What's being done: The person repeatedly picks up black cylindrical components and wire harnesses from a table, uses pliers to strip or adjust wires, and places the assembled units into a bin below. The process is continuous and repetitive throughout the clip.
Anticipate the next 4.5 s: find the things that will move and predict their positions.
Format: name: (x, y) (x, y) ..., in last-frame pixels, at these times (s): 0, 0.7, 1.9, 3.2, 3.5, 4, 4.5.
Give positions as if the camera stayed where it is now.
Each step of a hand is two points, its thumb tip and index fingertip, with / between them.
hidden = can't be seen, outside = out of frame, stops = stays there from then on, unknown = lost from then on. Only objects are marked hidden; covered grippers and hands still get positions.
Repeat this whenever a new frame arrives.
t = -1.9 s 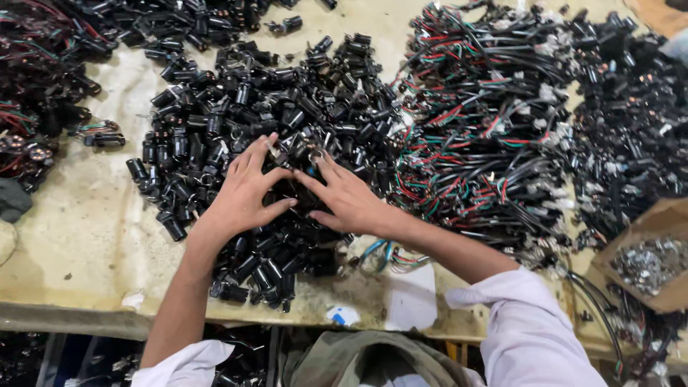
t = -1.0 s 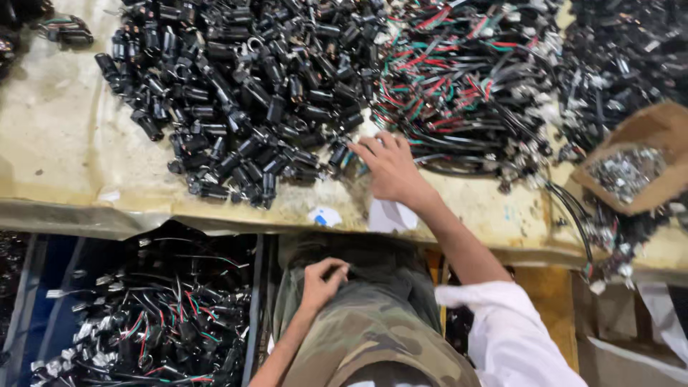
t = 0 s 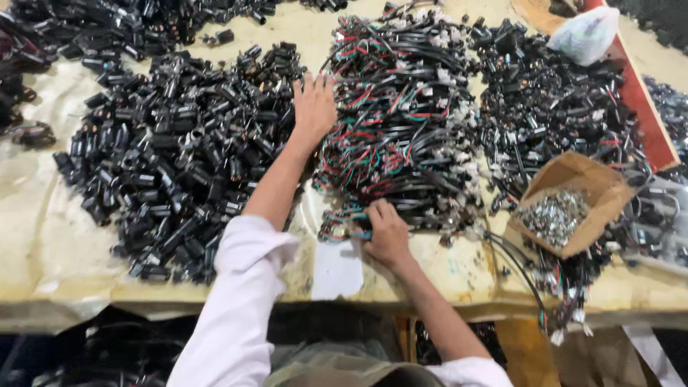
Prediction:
blue-handled pliers: (360, 225) (361, 233) (376, 272) (375, 335) (444, 381) (441, 353) (332, 217)
black cylindrical switch body: hidden hidden (300, 160) (344, 350) (356, 382) outside hidden
black wire harness: hidden (379, 220) (388, 211) (333, 291) (361, 318) (365, 333) (315, 366)
left hand: (328, 102)/(329, 80) (288, 156)/(289, 137) (306, 169)/(298, 157) (358, 371)/(353, 351) outside/(370, 364) outside (312, 374)/(318, 353)
right hand: (357, 227)/(365, 212) (355, 233)/(367, 221) (362, 259)/(370, 257) (351, 345)/(354, 334) (440, 378)/(427, 376) (470, 347)/(435, 354) (339, 220)/(341, 210)

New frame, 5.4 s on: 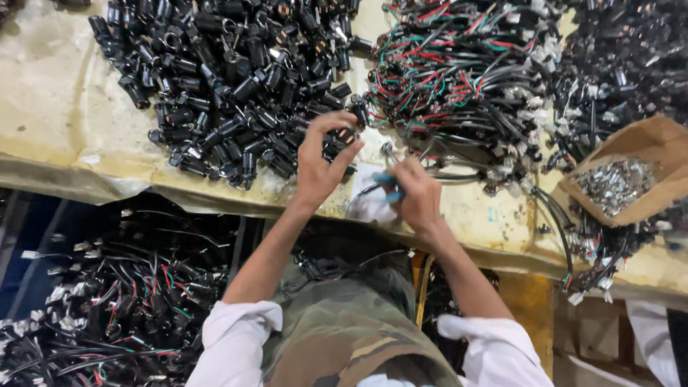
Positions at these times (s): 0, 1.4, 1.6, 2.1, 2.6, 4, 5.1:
blue-handled pliers: (389, 187) (394, 265) (392, 237) (488, 289) (356, 234) (499, 179) (462, 233)
black cylindrical switch body: (344, 135) (361, 266) (358, 245) (398, 288) hidden hidden hidden
black wire harness: (421, 159) hidden (397, 187) (403, 212) (348, 262) (359, 256) hidden
black cylindrical switch body: hidden hidden hidden hidden hidden (344, 186) (392, 298)
black wire harness: hidden (391, 180) (391, 180) (391, 180) (387, 172) (445, 165) (365, 235)
left hand: (356, 147)/(340, 129) (378, 282)/(373, 264) (374, 264)/(368, 248) (417, 303)/(400, 282) (320, 276)/(320, 260) (351, 198)/(359, 194) (400, 305)/(391, 294)
right hand: (384, 176)/(386, 171) (387, 270)/(385, 250) (372, 247)/(380, 233) (503, 302)/(458, 299) (358, 226)/(350, 216) (443, 179)/(452, 176) (483, 241)/(452, 266)

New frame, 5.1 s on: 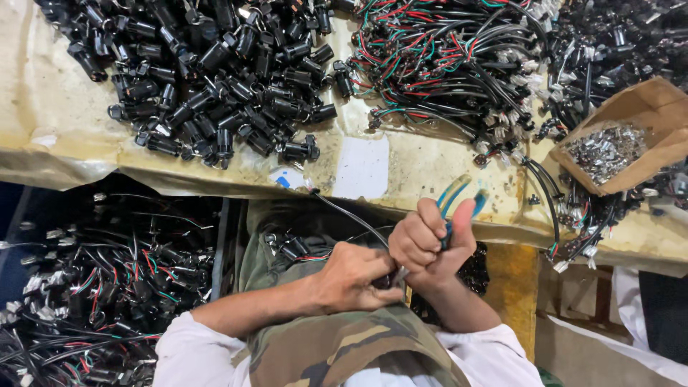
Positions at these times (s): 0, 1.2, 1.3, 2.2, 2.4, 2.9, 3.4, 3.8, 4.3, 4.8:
blue-handled pliers: (451, 212) (375, 169) (375, 173) (428, 242) (398, 223) (449, 250) (371, 113) (368, 180) (416, 178) (384, 230)
black wire harness: (355, 218) (352, 242) (352, 242) hidden hidden hidden hidden hidden hidden hidden
black cylindrical switch body: (343, 78) (350, 69) (350, 69) (361, 235) (357, 240) (374, 273) hidden hidden hidden hidden
black wire harness: hidden (438, 147) (439, 141) (353, 154) (357, 175) (365, 219) (357, 245) (352, 245) (352, 245) hidden
black cylindrical switch body: (324, 113) (324, 113) (324, 113) (324, 113) (324, 113) (324, 113) (324, 113) (315, 115) (317, 176) (358, 235)
black wire harness: hidden hidden hidden hidden hidden hidden hidden (420, 142) (412, 142) (348, 176)
left hand: (393, 287)/(383, 277) (342, 84)/(352, 76) (347, 78)/(353, 63) (374, 249)/(381, 234) (372, 260)/(373, 245) (396, 288)/(384, 274) (326, 264)/(333, 247) (335, 135)/(329, 115) (360, 194)/(340, 169) (371, 267)/(371, 253)
right hand: (473, 218)/(442, 245) (374, 181)/(383, 166) (380, 186)/(385, 166) (395, 244)/(405, 227) (366, 232)/(373, 221) (456, 261)/(422, 265) (371, 128)/(376, 109) (376, 186)/(372, 168) (381, 191)/(393, 176) (365, 258)/(369, 235)

